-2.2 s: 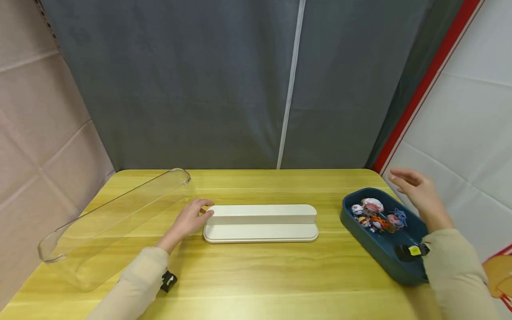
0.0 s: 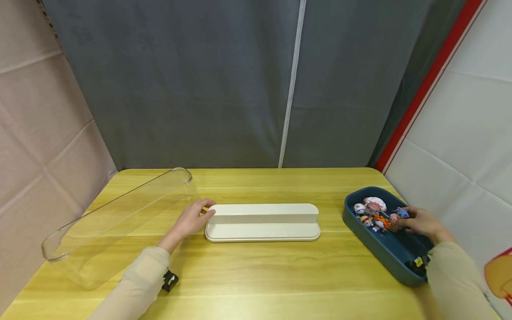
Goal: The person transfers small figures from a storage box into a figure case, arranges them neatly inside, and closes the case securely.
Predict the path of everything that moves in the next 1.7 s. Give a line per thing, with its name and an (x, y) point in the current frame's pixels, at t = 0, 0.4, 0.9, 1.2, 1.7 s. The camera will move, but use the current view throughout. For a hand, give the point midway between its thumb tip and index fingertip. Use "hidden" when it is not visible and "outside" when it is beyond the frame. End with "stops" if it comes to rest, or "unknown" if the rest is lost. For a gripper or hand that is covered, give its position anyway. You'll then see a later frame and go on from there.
blue and pink figure: (399, 217) (399, 216) (405, 206) (403, 198) (386, 191)
right hand: (400, 220) (400, 218) (406, 206) (404, 198) (386, 190)

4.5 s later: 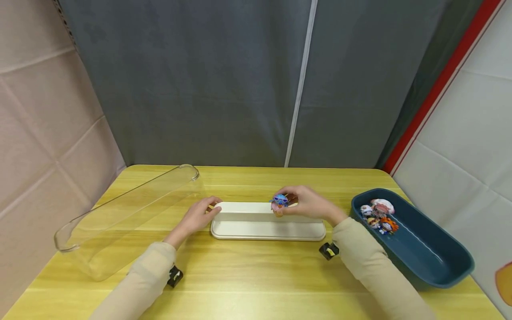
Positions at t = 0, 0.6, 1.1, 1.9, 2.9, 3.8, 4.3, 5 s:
blue and pink figure: (279, 203) (257, 212) (244, 215) (234, 218) (229, 219) stops
right hand: (277, 207) (253, 218) (239, 220) (229, 223) (225, 222) (227, 218) (236, 214) (263, 206)

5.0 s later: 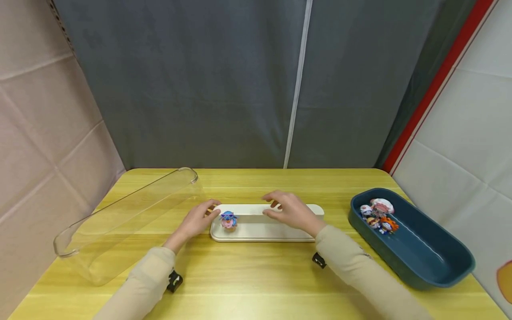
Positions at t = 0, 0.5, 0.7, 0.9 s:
right hand: (262, 208) (281, 201) (289, 197) (295, 194)

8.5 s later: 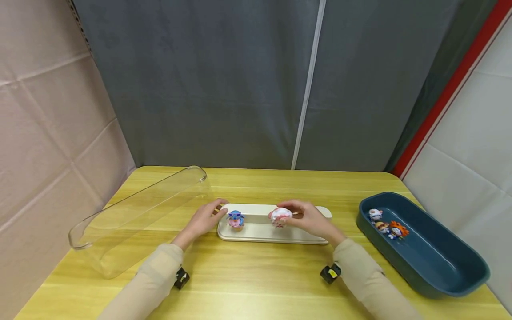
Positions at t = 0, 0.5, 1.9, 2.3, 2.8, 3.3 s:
pink figure with wide white hat: (280, 216) (270, 222) (261, 223) stops
right hand: (280, 215) (269, 220) (258, 225) (258, 225) (264, 223) (286, 210)

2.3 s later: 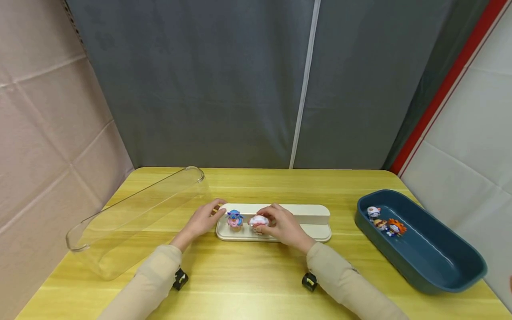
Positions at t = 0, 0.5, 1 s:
right hand: (256, 224) (262, 223) (284, 209)

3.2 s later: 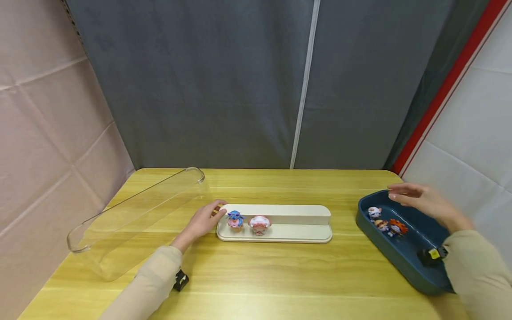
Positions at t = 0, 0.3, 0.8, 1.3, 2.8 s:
small white and navy figure: (374, 212) (374, 212) (374, 212) (373, 212) (381, 198)

